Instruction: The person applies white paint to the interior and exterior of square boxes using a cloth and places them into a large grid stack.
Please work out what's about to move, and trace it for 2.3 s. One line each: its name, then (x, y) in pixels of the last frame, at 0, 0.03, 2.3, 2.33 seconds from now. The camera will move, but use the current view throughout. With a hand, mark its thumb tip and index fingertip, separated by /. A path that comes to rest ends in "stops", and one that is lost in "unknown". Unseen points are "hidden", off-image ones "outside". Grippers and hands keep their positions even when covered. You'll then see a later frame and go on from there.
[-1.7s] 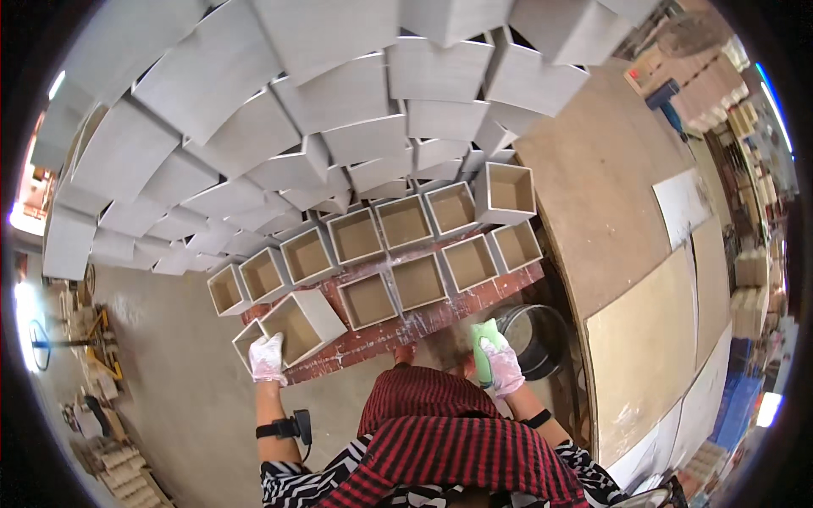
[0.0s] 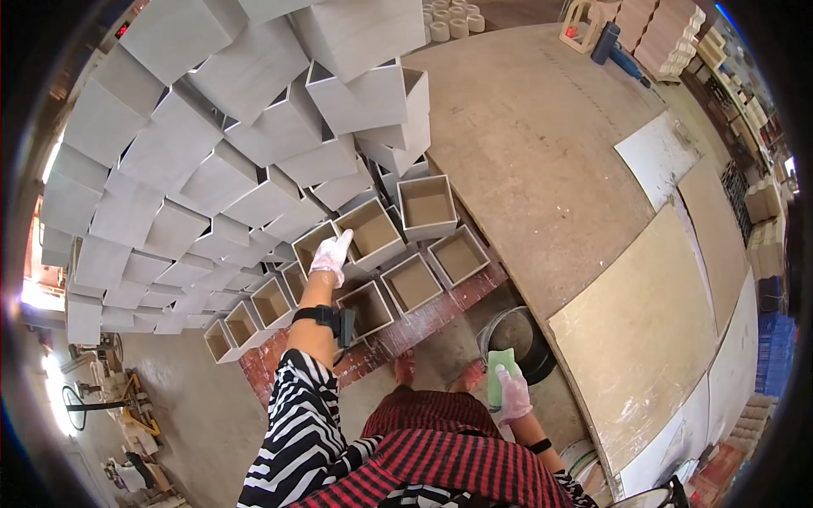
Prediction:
left hand: (351, 234)/(341, 238) (351, 237)/(340, 237) (381, 254)/(378, 239) (382, 255)/(379, 243)

